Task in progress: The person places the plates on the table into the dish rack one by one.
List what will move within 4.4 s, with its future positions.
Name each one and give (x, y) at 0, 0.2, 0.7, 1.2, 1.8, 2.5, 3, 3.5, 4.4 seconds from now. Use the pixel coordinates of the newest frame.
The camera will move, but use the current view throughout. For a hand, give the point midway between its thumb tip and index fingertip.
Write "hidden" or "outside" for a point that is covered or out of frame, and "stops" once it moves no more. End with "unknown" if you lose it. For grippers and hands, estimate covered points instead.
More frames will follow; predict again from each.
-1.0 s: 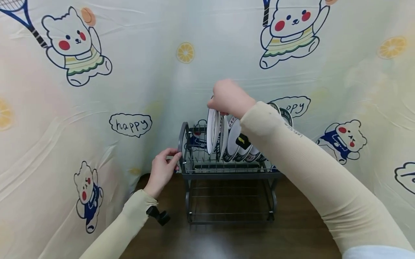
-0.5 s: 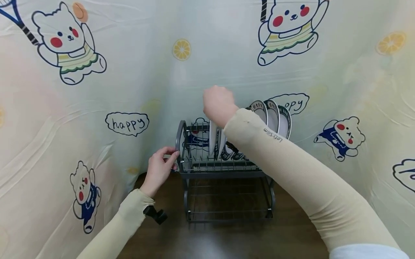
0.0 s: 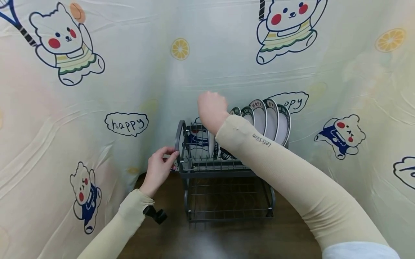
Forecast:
right hand: (202, 112) (200, 114) (198, 113) (198, 114) (196, 112) (201, 116) (221, 133) (239, 157) (255, 195)

